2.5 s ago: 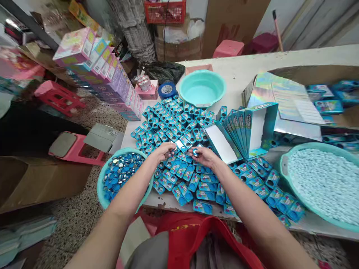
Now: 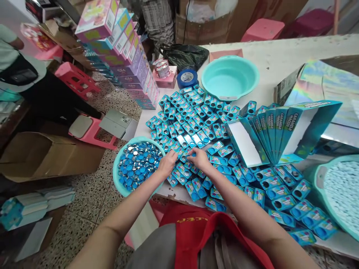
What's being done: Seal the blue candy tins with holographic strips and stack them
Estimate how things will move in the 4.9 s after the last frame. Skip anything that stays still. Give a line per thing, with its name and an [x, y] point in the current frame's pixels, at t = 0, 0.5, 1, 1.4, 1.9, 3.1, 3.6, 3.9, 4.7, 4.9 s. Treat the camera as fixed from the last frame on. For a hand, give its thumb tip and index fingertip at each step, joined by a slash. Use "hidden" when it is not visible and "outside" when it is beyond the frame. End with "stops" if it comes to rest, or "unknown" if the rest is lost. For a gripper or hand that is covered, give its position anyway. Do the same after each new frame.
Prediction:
left hand: [175, 159]/[177, 160] [175, 157]/[176, 152] [173, 144]/[170, 146] [167, 146]/[168, 143] [169, 153]/[172, 147] [171, 152]/[170, 147] [177, 177]/[178, 176] [182, 179]/[182, 173] [182, 178]/[181, 173] [185, 175]/[183, 172]
right hand: [188, 158]/[188, 155] [184, 158]/[183, 153] [187, 151]/[187, 148] [189, 146]/[186, 146] [186, 145]/[186, 145] [184, 144]/[184, 140] [189, 166]/[191, 168] [191, 173]/[194, 170] [187, 171]/[187, 165] [194, 169]/[195, 167]

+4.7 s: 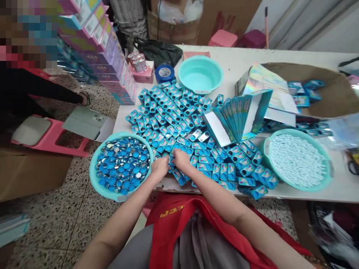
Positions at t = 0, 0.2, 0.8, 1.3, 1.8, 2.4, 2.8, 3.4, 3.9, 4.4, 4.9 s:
small handful of blue and silver round lids: hidden hidden hidden hidden hidden hidden hidden hidden hidden [137, 151] [161, 150]
left hand: [168, 167]/[167, 163] [171, 164]/[169, 162] [187, 149]/[186, 147] [192, 149]/[192, 146] [173, 129]/[170, 126] [169, 126]/[167, 123] [172, 122]/[171, 120] [176, 121]/[175, 118] [122, 158]/[121, 156] [116, 155]/[117, 157] [148, 141]/[148, 139]
right hand: [172, 160]/[172, 155] [179, 156]/[180, 154] [203, 150]/[201, 151] [192, 130]/[193, 131] [187, 131]/[189, 125] [188, 131]/[187, 126] [185, 129]/[185, 124] [189, 130]/[188, 126] [126, 170]/[126, 160] [130, 148]/[132, 153] [159, 139]/[158, 143]

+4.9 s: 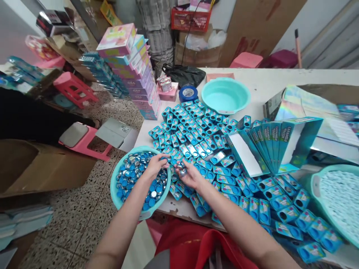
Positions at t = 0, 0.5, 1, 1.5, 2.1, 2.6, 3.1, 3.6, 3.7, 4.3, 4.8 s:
small handful of blue and silver round lids: [181, 170] [199, 160] [203, 159] [200, 152] [213, 153] [216, 154] [216, 155] [228, 160] [229, 161] [227, 156] [240, 174]
left hand: [169, 159]/[169, 156] [194, 152]/[194, 149] [180, 137]/[182, 135] [184, 139]/[182, 135] [201, 139]/[199, 136] [198, 138]/[197, 137] [202, 138]/[202, 134] [213, 144]/[213, 145] [214, 145]/[213, 144] [226, 151]/[222, 148] [217, 137]/[215, 134]
right hand: [180, 158]/[179, 162] [196, 148]/[196, 151] [198, 146]/[200, 150] [194, 143]/[197, 146] [210, 145]/[209, 147] [212, 146]/[212, 149] [212, 147]/[213, 151] [225, 153]/[222, 151] [226, 153]/[225, 153] [225, 147]/[223, 151] [237, 163]/[236, 167]

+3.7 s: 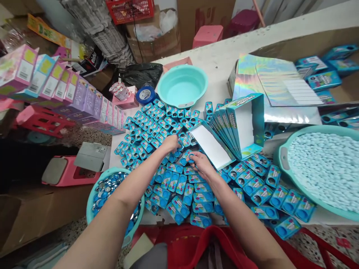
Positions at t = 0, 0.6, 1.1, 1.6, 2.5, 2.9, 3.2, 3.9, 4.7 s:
small handful of blue and silver round lids: [192, 163] [189, 159] [202, 175] [206, 177] hidden hidden hidden hidden hidden
left hand: [180, 147]/[178, 147] [188, 152]/[185, 150] [182, 136]/[180, 134] [201, 163]/[198, 161] [202, 166]/[204, 162] [239, 186]/[240, 185] [243, 175]/[245, 171] [242, 176]/[243, 170] [242, 185]/[238, 178]
right hand: [188, 155]/[189, 154] [184, 150]/[186, 153] [196, 166]/[200, 167] [205, 163]/[207, 168] [230, 196]/[228, 191] [248, 218]/[245, 210] [270, 223]/[264, 214] [256, 193]/[261, 192] [275, 180]/[281, 180]

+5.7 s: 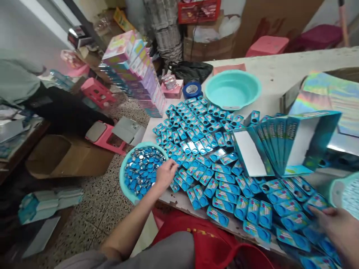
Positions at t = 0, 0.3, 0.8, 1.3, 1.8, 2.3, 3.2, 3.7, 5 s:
large handful of blue and silver round lids: hidden hidden [155, 164] [159, 168] [161, 170] [186, 170] [200, 164] [201, 152] [187, 152]
left hand: [176, 164]/[176, 166] [146, 167]/[142, 163] [141, 164]/[142, 164] [144, 162]/[145, 158] [155, 156]/[154, 154] [181, 139]/[179, 136] [187, 129]/[186, 127] [200, 152]/[199, 146] [171, 139]/[170, 136]
right hand: [314, 204]/[316, 208] [164, 177]/[162, 170] [150, 165]/[153, 165] [155, 156]/[155, 161] [158, 157]/[156, 162] [184, 156]/[184, 163] [197, 151]/[197, 155] [202, 144]/[201, 145] [187, 144]/[185, 145]

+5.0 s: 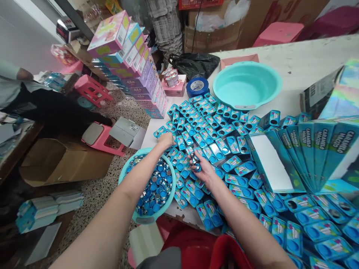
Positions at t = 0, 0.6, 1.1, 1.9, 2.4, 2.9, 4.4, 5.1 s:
large handful of blue and silver round lids: [194, 161] [189, 171] [184, 171] [177, 164] [183, 164] [186, 167] hidden hidden
left hand: [174, 145]/[173, 141] [186, 164]/[189, 164] [166, 149]/[167, 146] [168, 152]/[168, 149] [162, 140]/[161, 138] unknown
right hand: [194, 151]/[192, 153] [182, 160]/[184, 163] [179, 159]/[176, 161] [172, 151]/[173, 156] [178, 154]/[178, 153] [178, 155]/[179, 156] [172, 131]/[173, 126] [173, 131]/[175, 125]

